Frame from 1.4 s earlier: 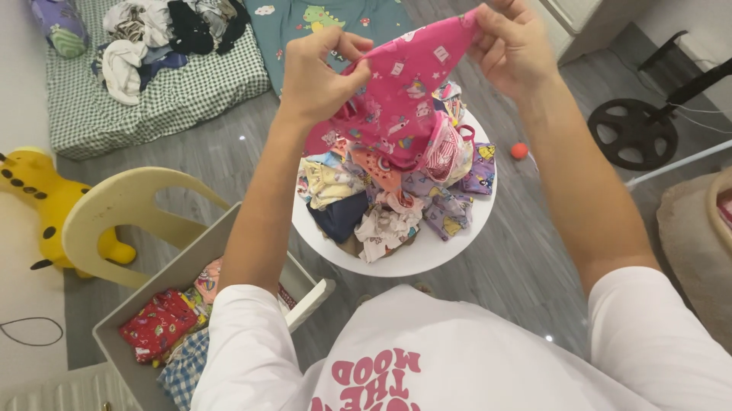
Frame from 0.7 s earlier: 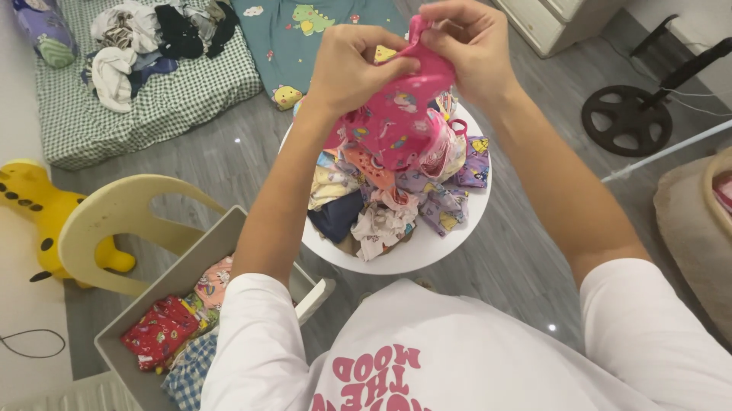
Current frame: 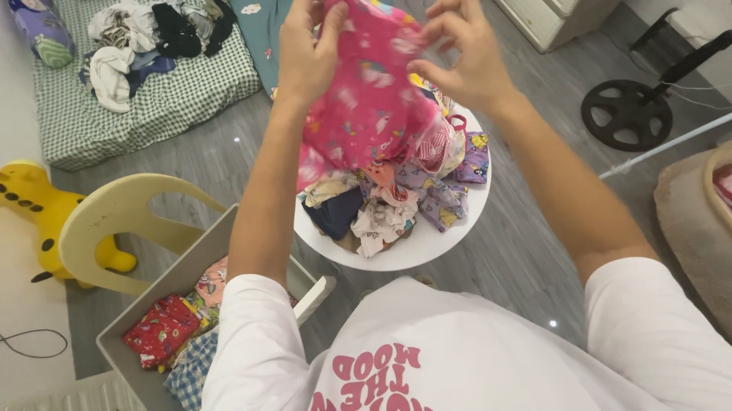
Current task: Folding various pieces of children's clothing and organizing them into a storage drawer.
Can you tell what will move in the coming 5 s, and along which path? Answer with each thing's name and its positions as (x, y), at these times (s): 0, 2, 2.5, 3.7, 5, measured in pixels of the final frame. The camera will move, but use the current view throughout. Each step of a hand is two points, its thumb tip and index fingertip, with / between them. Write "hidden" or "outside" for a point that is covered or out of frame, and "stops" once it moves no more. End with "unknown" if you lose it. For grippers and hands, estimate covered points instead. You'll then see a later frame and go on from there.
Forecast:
pink cartoon-print child's shirt: (364, 97) (294, 19) (393, 133) stops
left hand: (344, 4)/outside (225, 13)/(231, 14) (354, 213)/(351, 200) (311, 109)/(306, 118) (315, 117)/(318, 122)

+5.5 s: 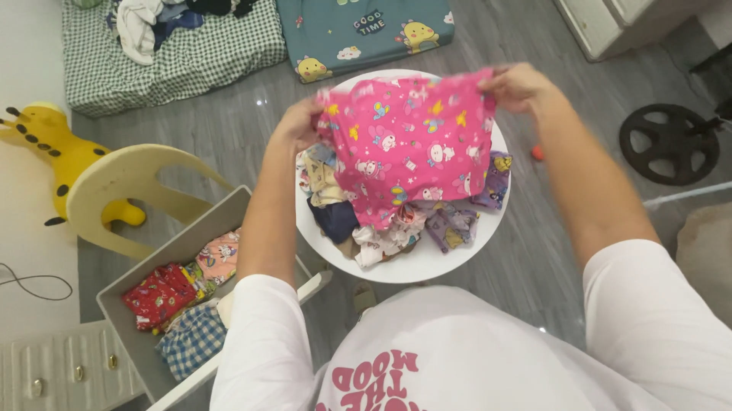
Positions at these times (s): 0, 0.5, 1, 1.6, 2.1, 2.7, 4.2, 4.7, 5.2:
pink cartoon-print child's shirt: (406, 143) (411, 139) (406, 139) (405, 170) (399, 178) (406, 164) (405, 162) (394, 150) (398, 146)
left hand: (322, 104)/(329, 102) (311, 107)/(317, 98) (295, 123)/(308, 118) (327, 145)/(319, 131) (367, 160)/(349, 132) (369, 237)/(358, 220) (348, 234)/(351, 218) (300, 148)/(312, 149) (307, 175)/(310, 180)
right hand: (479, 88)/(473, 83) (508, 84)/(502, 75) (506, 75)/(504, 69) (468, 96)/(464, 85) (416, 153)/(412, 133) (478, 153)/(473, 162) (512, 182)/(510, 176) (483, 115)/(476, 115) (493, 117)/(485, 118)

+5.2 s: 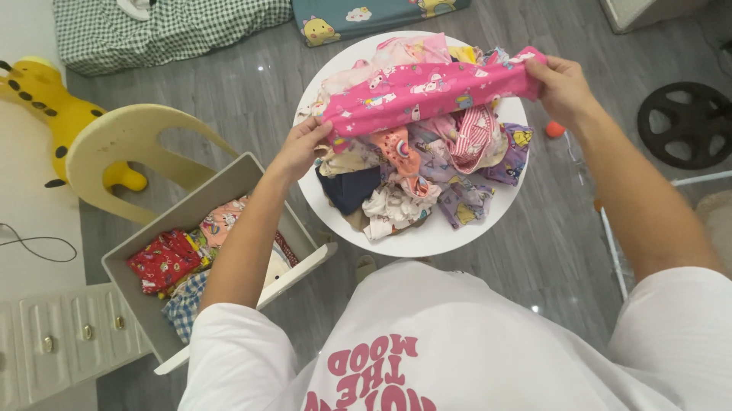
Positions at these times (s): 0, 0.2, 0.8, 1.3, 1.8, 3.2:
pink cartoon-print child's shirt: (426, 94) (424, 98) (426, 106) (442, 98) (437, 94) (474, 85)
left hand: (330, 123)/(332, 129) (332, 128)/(333, 132) (345, 141)/(339, 137) (329, 114)/(343, 112) (360, 82)/(377, 77) (395, 67)/(429, 71)
right hand: (530, 62)/(520, 64) (527, 87)/(523, 88) (394, 109)/(388, 90) (373, 100)/(369, 97) (375, 139)/(366, 93) (547, 30)/(520, 16)

